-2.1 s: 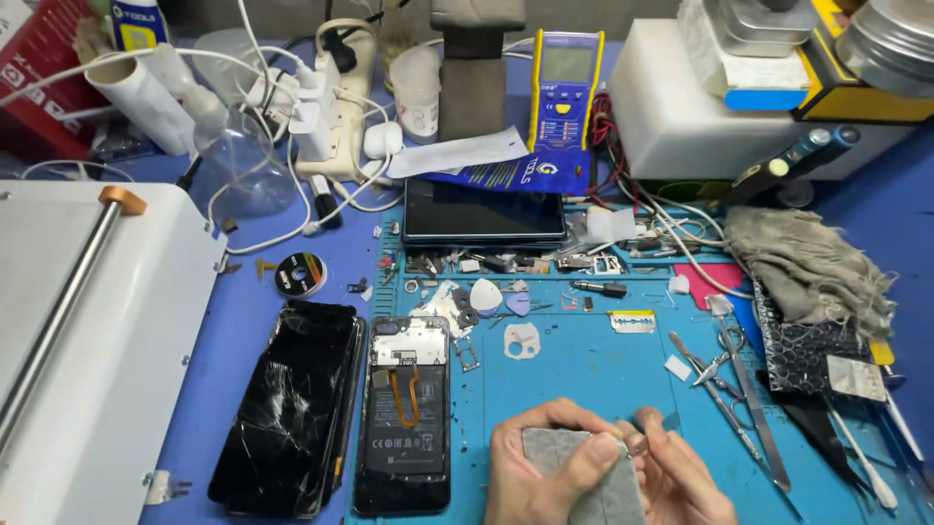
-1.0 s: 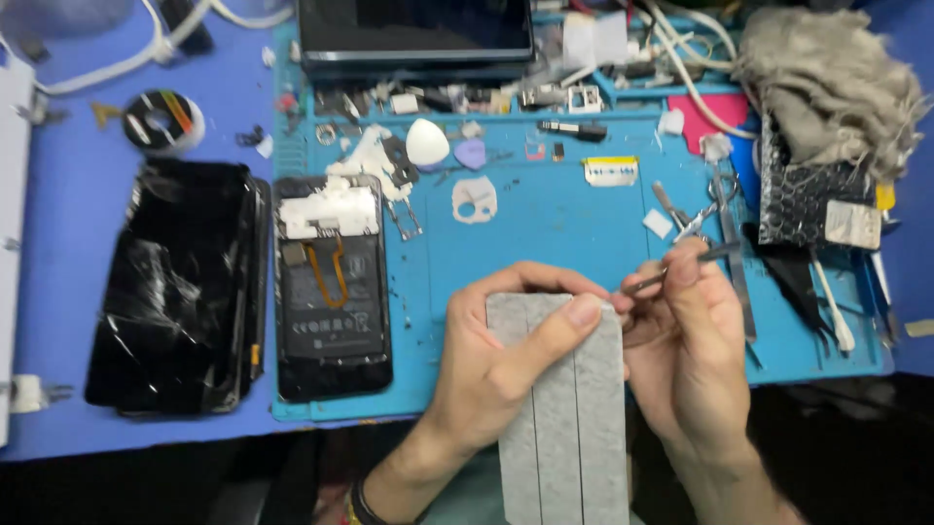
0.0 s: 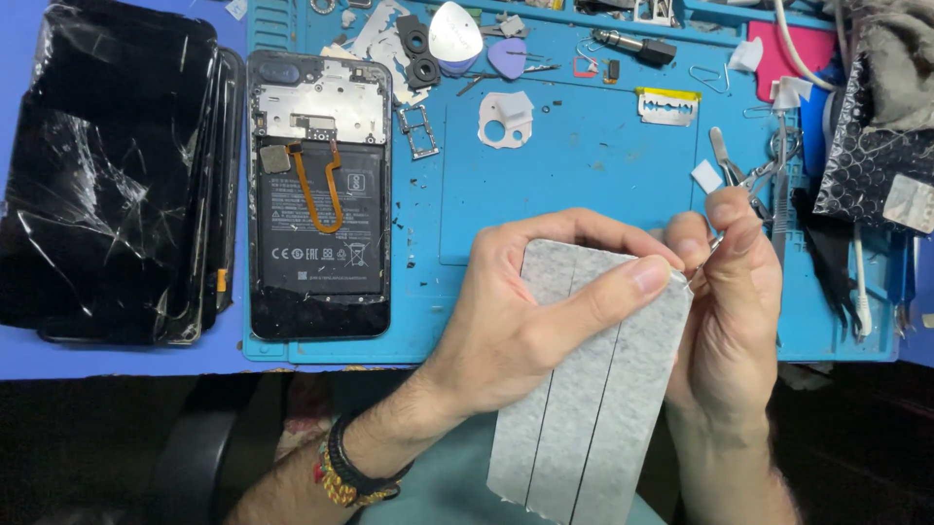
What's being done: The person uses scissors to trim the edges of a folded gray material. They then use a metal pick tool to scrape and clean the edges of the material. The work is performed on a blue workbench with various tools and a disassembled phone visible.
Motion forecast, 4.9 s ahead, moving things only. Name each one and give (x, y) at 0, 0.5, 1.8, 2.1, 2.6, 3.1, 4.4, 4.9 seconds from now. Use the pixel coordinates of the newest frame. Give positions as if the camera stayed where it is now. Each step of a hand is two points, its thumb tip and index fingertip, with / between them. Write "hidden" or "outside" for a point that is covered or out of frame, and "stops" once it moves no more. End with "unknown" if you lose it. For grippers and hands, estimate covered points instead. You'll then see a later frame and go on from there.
right hand: (746, 230)/(717, 227) (732, 229)/(710, 231) (742, 231)/(711, 233) (727, 229)/(704, 237) (739, 229)/(708, 234) (731, 231)/(707, 239) (748, 228)/(710, 234) (729, 228)/(698, 237)

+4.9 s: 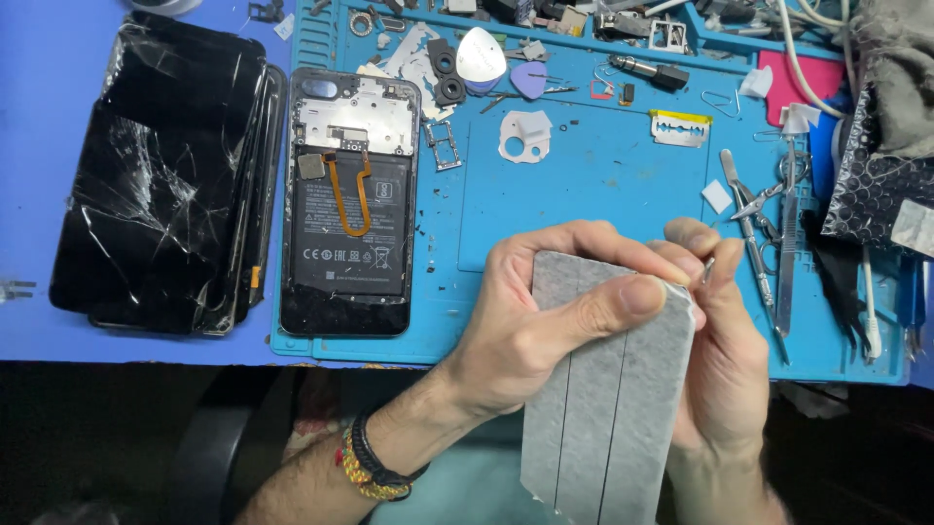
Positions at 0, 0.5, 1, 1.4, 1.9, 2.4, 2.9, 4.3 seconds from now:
thin metal pick tool: (708, 265) (691, 272) (691, 273) (687, 255) (701, 272) (713, 273) (740, 285) (717, 295)
left hand: (656, 295)/(673, 283) (654, 306)/(671, 288) (652, 300)/(667, 286) (647, 296)/(663, 292) (645, 282)/(661, 276) (654, 278)/(664, 277) (654, 281)/(666, 273) (652, 269)/(658, 265)
right hand: (736, 246)/(706, 253) (704, 251)/(676, 266) (702, 253)/(675, 267) (702, 260)/(683, 289) (729, 251)/(694, 264) (740, 253)/(707, 269) (782, 263)/(747, 267) (730, 278)/(711, 290)

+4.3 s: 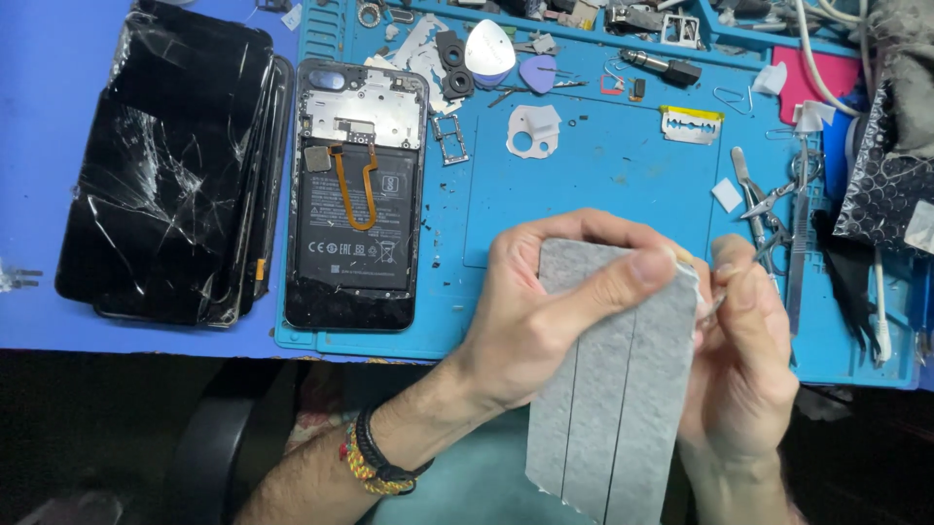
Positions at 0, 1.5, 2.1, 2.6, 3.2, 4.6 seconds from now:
thin metal pick tool: (725, 295) (769, 274) (785, 272) (803, 287) (825, 297) (809, 310)
left hand: (662, 268)/(667, 263) (686, 279)/(690, 278) (680, 280)/(685, 274) (679, 271)/(684, 266) (689, 272)/(690, 271) (675, 274)/(681, 273)
right hand: (739, 278)/(719, 289) (784, 278)/(764, 269) (782, 279)/(769, 274) (795, 297)/(788, 297) (809, 305)/(805, 309) (804, 316)/(794, 315)

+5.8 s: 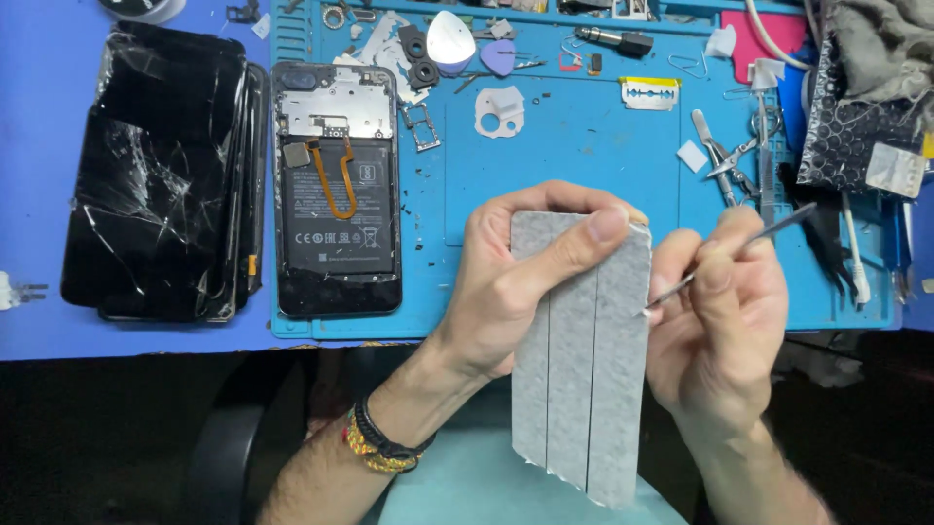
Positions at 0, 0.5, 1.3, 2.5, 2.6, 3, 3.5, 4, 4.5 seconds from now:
gray scored sheet: (578, 354) (583, 356) (574, 351) (605, 282) (603, 291) (588, 290) (588, 293) (592, 294) (585, 293)
thin metal pick tool: (727, 260) (738, 258) (711, 270) (847, 260) (859, 210) (796, 195) (787, 220) (781, 238) (758, 237)
left hand: (616, 224)/(626, 225) (627, 231)/(640, 230) (609, 215)/(624, 220) (632, 207)/(636, 196) (634, 213)/(629, 210) (618, 207)/(626, 195) (619, 209)/(625, 197) (623, 216)/(625, 211) (612, 202)/(628, 195)
right hand: (715, 267)/(713, 275) (720, 272)/(720, 267) (705, 280)/(698, 276) (864, 258)/(826, 264) (866, 208)/(821, 216) (812, 188)/(777, 201) (780, 206)/(786, 213) (782, 226)/(783, 234) (760, 228)/(758, 232)

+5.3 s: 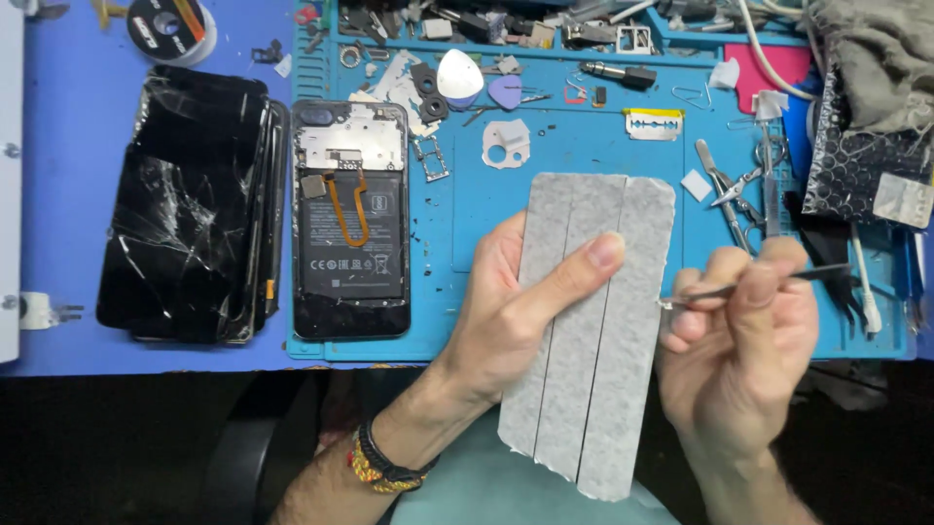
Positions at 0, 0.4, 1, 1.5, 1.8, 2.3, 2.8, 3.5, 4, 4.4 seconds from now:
gray scored sheet: (585, 332) (624, 352) (664, 335) (644, 325) (631, 318) (608, 309) (614, 320) (604, 319) (617, 320) (608, 305)
thin metal pick tool: (753, 286) (818, 262) (876, 277) (850, 267) (849, 254) (800, 238) (851, 242) (837, 267) (876, 264) (821, 278)
left hand: (610, 247)/(622, 239) (668, 246)/(677, 225) (735, 218)/(720, 201) (711, 207)/(705, 186) (700, 199)/(695, 160) (666, 202)/(663, 176) (679, 222)/(663, 191) (662, 226)/(647, 194) (678, 229)/(660, 196) (670, 217)/(654, 198)
right hand: (756, 276)/(753, 285) (832, 253)/(818, 253) (882, 275)/(847, 280) (859, 262)/(830, 277) (905, 248)/(847, 267) (820, 233)/(802, 243) (870, 251)/(839, 241) (843, 263)/(833, 263) (895, 254)/(868, 265) (838, 276)/(829, 275)

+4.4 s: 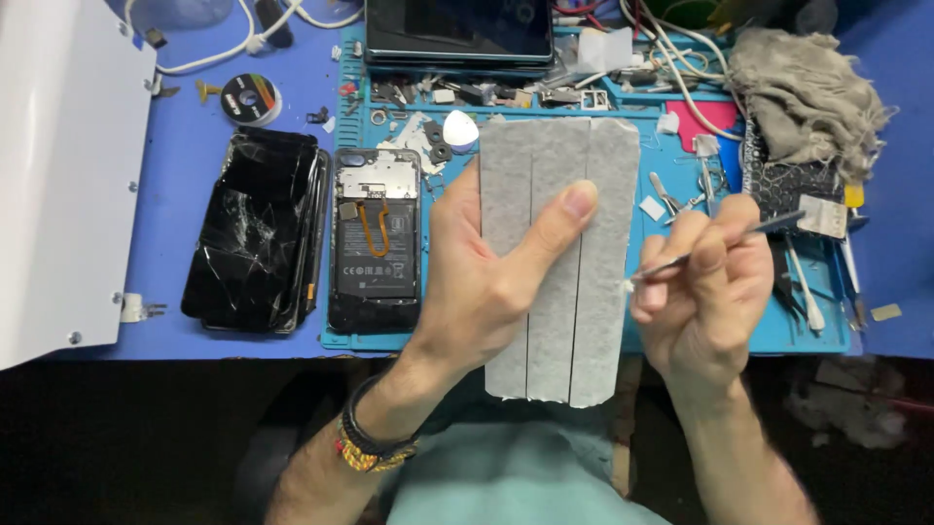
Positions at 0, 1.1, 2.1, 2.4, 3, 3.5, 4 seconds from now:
gray scored sheet: (556, 260) (565, 266) (567, 255) (568, 255) (558, 247) (549, 220) (558, 173)
thin metal pick tool: (717, 248) (712, 243) (690, 247) (697, 255) (694, 266) (668, 320) (719, 284)
left hand: (587, 195)/(584, 188) (583, 183)/(578, 204) (585, 178)/(582, 188) (589, 177)/(584, 186) (570, 167)/(552, 194) (565, 157)/(540, 131) (580, 179)/(544, 131)
right hand: (720, 242)/(727, 248) (708, 247)/(707, 252) (697, 243)/(690, 253) (702, 251)/(699, 262) (716, 244)/(710, 259) (594, 304)/(593, 277) (672, 261)/(677, 228)

